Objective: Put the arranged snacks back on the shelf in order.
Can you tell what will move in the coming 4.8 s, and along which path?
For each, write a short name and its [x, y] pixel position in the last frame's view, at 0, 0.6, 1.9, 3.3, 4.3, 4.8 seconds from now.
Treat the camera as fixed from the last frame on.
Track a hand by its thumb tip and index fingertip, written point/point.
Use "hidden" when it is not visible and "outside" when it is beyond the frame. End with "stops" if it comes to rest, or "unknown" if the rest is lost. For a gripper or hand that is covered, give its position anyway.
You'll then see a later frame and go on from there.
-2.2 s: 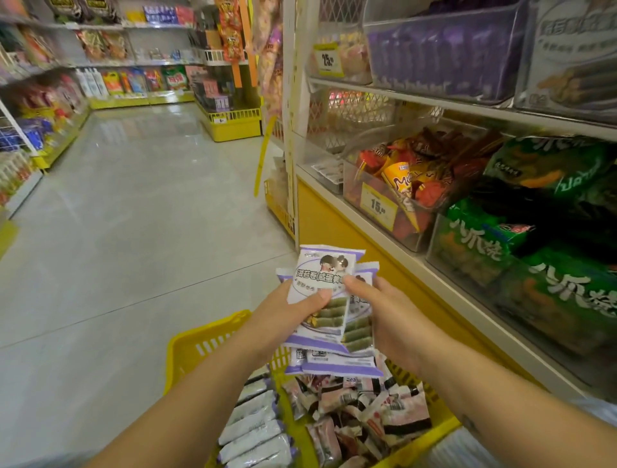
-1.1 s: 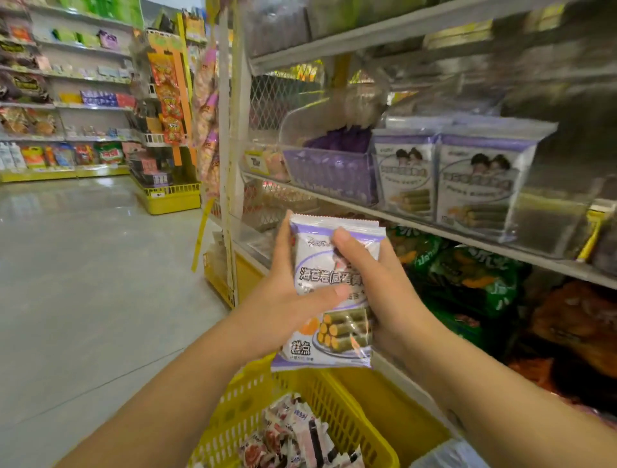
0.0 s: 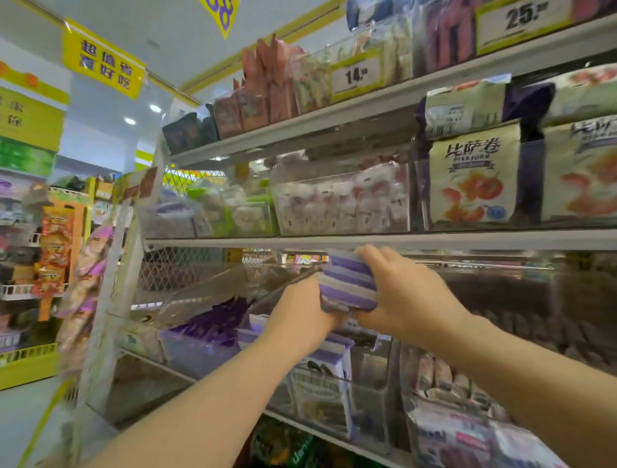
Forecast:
bunch of white and purple seaweed roll packets: [347, 285] [325, 311] hidden hidden hidden hidden
left hand: [348, 310]/[350, 287] [308, 329]/[321, 322] outside outside outside outside
right hand: [345, 311]/[352, 260] [344, 328]/[346, 319] outside outside outside outside

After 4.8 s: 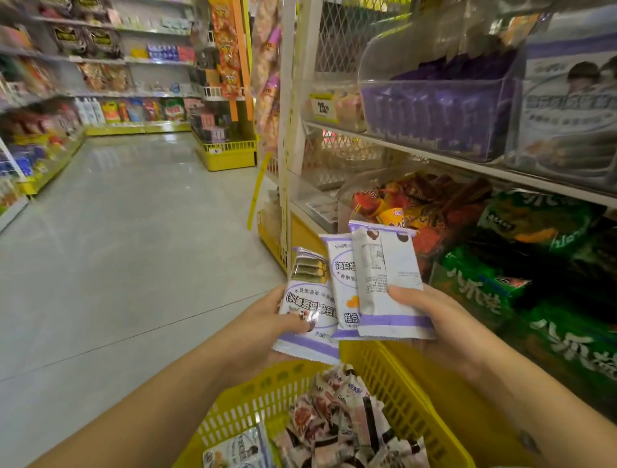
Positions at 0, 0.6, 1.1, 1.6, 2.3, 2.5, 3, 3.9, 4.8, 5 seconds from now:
bunch of white and purple seaweed roll packets: [352, 290] [333, 317] [332, 310] [327, 311] [332, 306] [334, 343] [354, 367] [454, 288] hidden hidden
left hand: [312, 330]/[320, 291] [295, 288]/[297, 281] [300, 287]/[323, 289] [319, 293]/[311, 285] [291, 286]/[295, 273] [299, 297]/[305, 288] [333, 317]/[335, 296] [470, 307]/[435, 214] unknown
right hand: [386, 295]/[369, 283] [362, 323]/[344, 308] [359, 318]/[339, 307] [354, 313]/[354, 269] [379, 319]/[404, 273] [376, 373]/[372, 295] [358, 353]/[369, 275] [498, 252]/[454, 180] unknown

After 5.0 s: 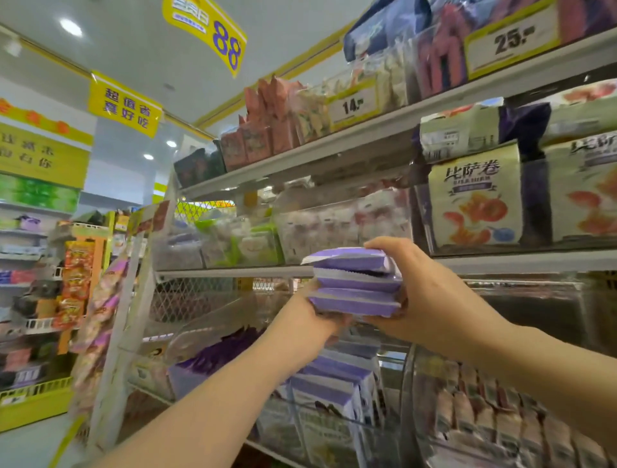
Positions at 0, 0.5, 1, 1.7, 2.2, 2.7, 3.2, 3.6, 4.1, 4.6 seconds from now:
bunch of white and purple seaweed roll packets: [355, 282] [357, 298] [357, 302] [353, 326] [348, 324] [324, 325] [324, 325] hidden hidden hidden
left hand: [346, 314]/[354, 298] [366, 322]/[363, 291] [364, 318]/[364, 294] [336, 326]/[344, 317] [325, 326]/[339, 321] [318, 348]/[331, 336] [177, 456]/[195, 438] outside unknown
right hand: [360, 320]/[358, 248] [361, 336]/[355, 272] [359, 339]/[352, 277] [347, 333]/[338, 308] [358, 338]/[349, 333] [330, 338]/[336, 321] [188, 465]/[196, 448] outside unknown

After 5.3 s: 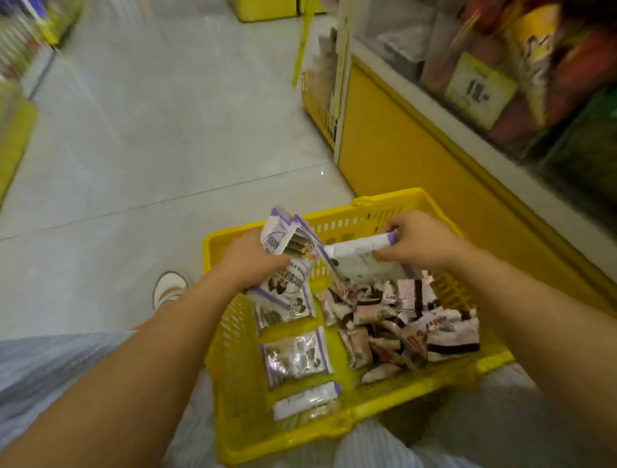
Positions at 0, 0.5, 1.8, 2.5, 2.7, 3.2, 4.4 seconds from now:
bunch of white and purple seaweed roll packets: [310, 257] [373, 166] [425, 286] hidden hidden hidden hidden
left hand: [288, 258]/[281, 246] [361, 166]/[355, 161] [437, 225]/[419, 235] unknown
right hand: [374, 252]/[385, 244] [382, 226]/[402, 183] [441, 309]/[412, 257] unknown

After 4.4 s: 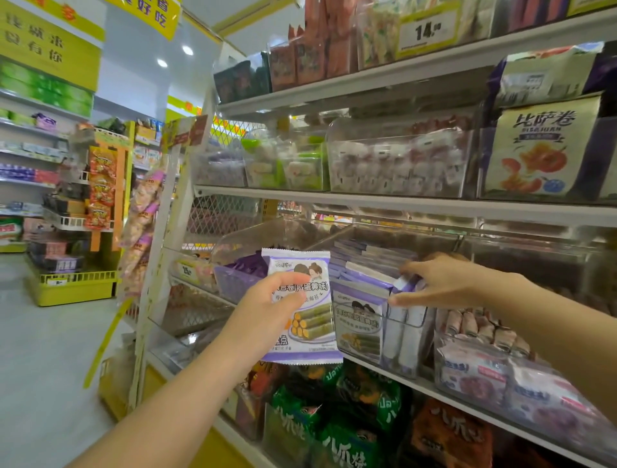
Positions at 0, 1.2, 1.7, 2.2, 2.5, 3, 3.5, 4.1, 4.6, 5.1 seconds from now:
left hand: [302, 286]/[314, 272] [359, 271]/[365, 262] [357, 273]/[364, 270] [245, 333]/[256, 326] outside outside outside outside outside outside
right hand: [387, 295]/[397, 276] [415, 238]/[410, 230] [392, 243]/[385, 240] [262, 314]/[254, 308] outside outside outside outside outside outside

